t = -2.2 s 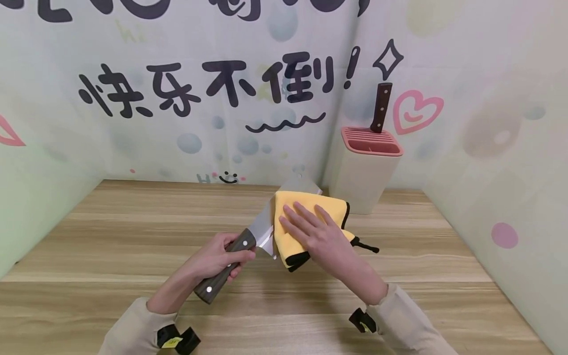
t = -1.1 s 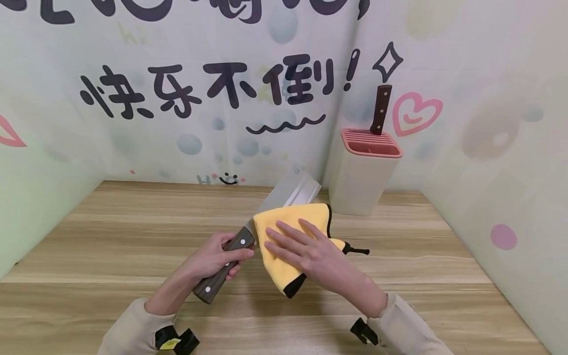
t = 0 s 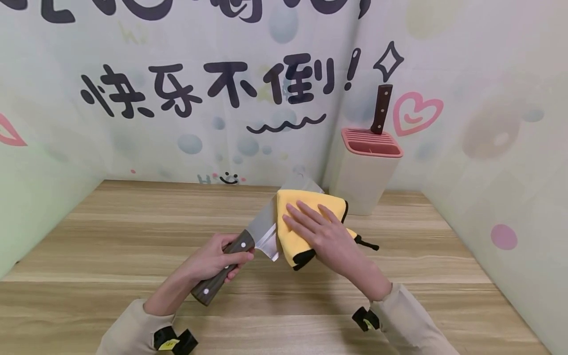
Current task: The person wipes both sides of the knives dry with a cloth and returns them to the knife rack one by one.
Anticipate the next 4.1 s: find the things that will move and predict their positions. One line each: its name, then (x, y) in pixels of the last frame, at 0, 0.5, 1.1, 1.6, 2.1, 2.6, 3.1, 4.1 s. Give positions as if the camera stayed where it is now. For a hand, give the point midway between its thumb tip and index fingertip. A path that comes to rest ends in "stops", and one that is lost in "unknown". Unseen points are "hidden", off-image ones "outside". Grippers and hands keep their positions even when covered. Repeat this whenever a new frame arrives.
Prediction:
yellow cloth with black trim: (310, 226) (322, 215) (331, 212) (329, 209) (318, 215) (300, 229) (292, 238) (306, 234)
right hand: (297, 223) (310, 214) (317, 213) (314, 207) (301, 214) (282, 229) (278, 238) (294, 232)

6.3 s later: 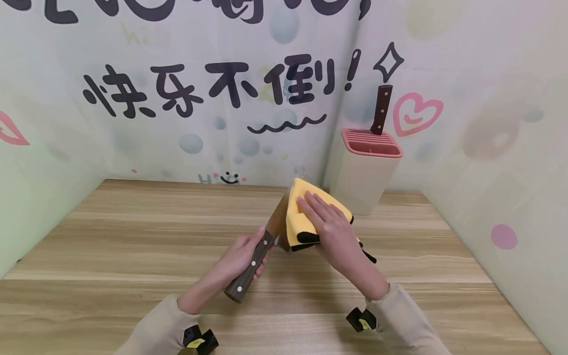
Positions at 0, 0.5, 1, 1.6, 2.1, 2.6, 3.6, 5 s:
steel cleaver with dark wooden handle: (276, 224) (277, 219) (276, 215) (275, 208) (270, 206) (266, 202) (272, 202) (269, 206)
yellow cloth with black trim: (316, 215) (300, 226) (296, 234) (290, 254) (290, 267) (286, 277) (298, 246) (293, 256)
left hand: (268, 239) (271, 229) (267, 221) (259, 222) (262, 219) (260, 215) (264, 220) (257, 228)
right hand: (305, 216) (288, 230) (281, 236) (271, 257) (270, 274) (268, 288) (282, 245) (273, 262)

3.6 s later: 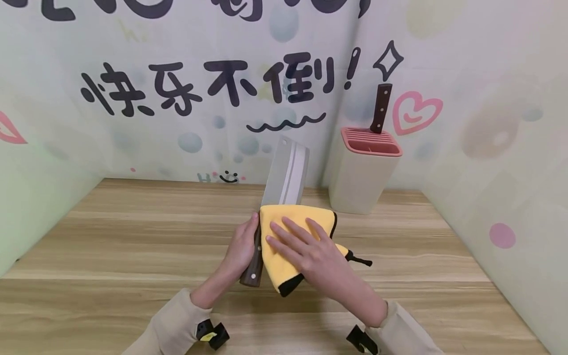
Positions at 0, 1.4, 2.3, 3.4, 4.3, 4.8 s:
yellow cloth with black trim: (297, 245) (292, 255) (284, 281) (290, 256) (298, 233) (297, 234)
right hand: (281, 244) (272, 261) (264, 295) (274, 263) (285, 232) (281, 234)

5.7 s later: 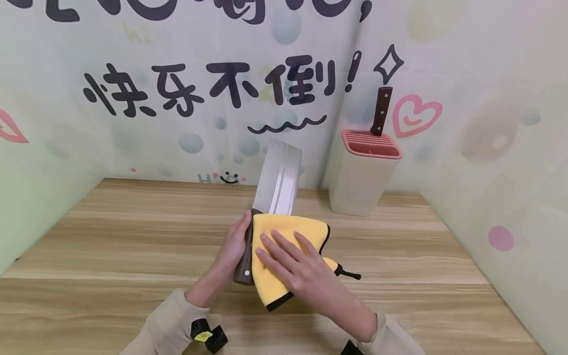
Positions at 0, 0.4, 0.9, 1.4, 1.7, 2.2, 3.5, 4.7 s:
steel cleaver with dark wooden handle: (265, 205) (263, 204) (264, 205) (262, 207) (261, 209) (265, 209) (273, 216) (269, 204)
yellow cloth with black trim: (289, 255) (286, 265) (282, 273) (279, 272) (280, 270) (292, 257) (304, 240) (298, 247)
right hand: (269, 255) (264, 267) (259, 276) (256, 276) (260, 273) (274, 256) (290, 239) (274, 249)

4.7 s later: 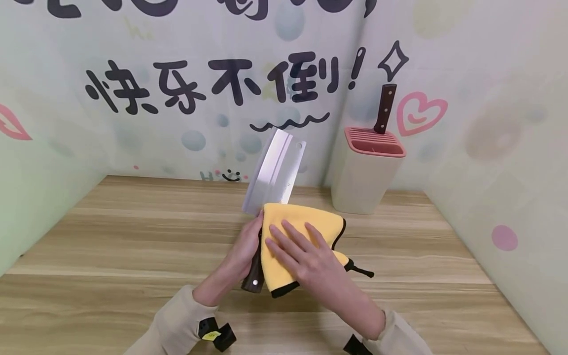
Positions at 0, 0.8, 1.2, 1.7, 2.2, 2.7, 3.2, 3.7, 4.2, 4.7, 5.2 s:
steel cleaver with dark wooden handle: (271, 202) (266, 200) (265, 199) (265, 200) (265, 203) (267, 204) (269, 206) (267, 203) (263, 199) (258, 194) (257, 193)
yellow cloth with black trim: (300, 246) (295, 272) (292, 278) (294, 271) (295, 258) (298, 247) (303, 238) (302, 239) (297, 250) (290, 268) (288, 275)
left hand: (272, 214) (268, 216) (267, 215) (267, 215) (266, 217) (268, 217) (272, 221) (270, 215) (266, 209) (261, 204) (259, 201)
right hand: (276, 248) (274, 275) (273, 286) (276, 278) (280, 263) (281, 248) (287, 237) (285, 239) (275, 251) (273, 268) (272, 280)

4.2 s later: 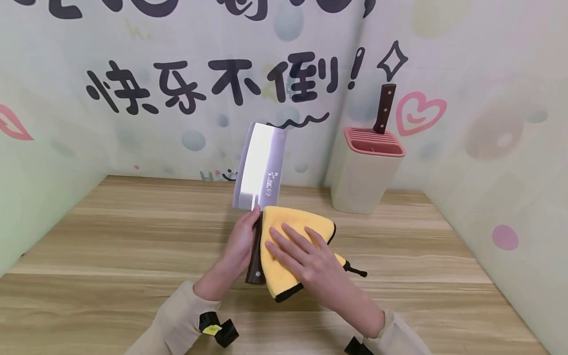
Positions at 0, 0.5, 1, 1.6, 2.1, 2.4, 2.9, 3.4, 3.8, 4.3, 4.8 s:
steel cleaver with dark wooden handle: (263, 198) (258, 194) (257, 192) (260, 195) (265, 200) (269, 204) (270, 211) (272, 217) (274, 225) (275, 232) (276, 234)
yellow cloth with black trim: (296, 248) (290, 266) (288, 274) (290, 268) (294, 255) (295, 251) (299, 241) (310, 229) (323, 219) (341, 210) (342, 212)
left hand: (265, 208) (260, 204) (259, 201) (263, 204) (263, 207) (262, 209) (280, 222) (281, 242) (278, 249) (279, 255) (278, 257)
right hand: (275, 250) (272, 267) (271, 279) (273, 277) (278, 261) (278, 255) (286, 241) (298, 228) (310, 221) (326, 212) (324, 212)

